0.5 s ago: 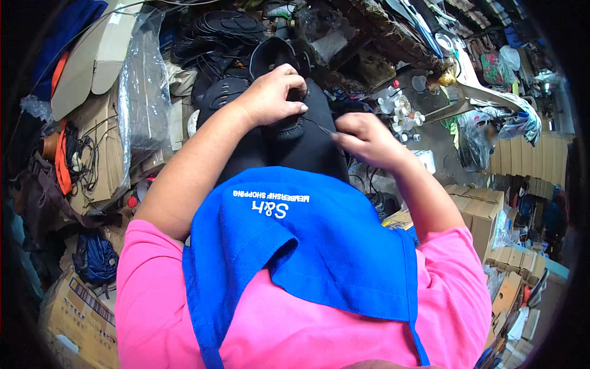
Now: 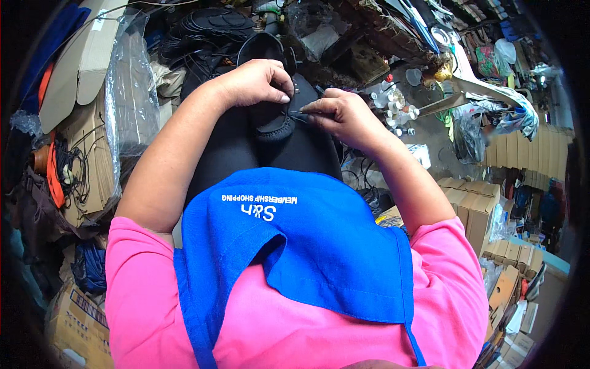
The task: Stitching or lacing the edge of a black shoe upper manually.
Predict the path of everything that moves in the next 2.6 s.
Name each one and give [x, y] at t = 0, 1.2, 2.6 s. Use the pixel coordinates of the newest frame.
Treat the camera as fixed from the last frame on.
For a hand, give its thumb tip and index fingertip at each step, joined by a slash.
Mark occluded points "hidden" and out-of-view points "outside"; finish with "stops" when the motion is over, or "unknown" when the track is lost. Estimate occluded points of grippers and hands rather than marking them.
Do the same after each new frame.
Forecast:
left hand: [285, 103]/[288, 96] [271, 93]/[283, 78] [259, 112]/[266, 106]
right hand: [315, 121]/[307, 110] [300, 117]/[297, 110] [317, 115]/[297, 110]

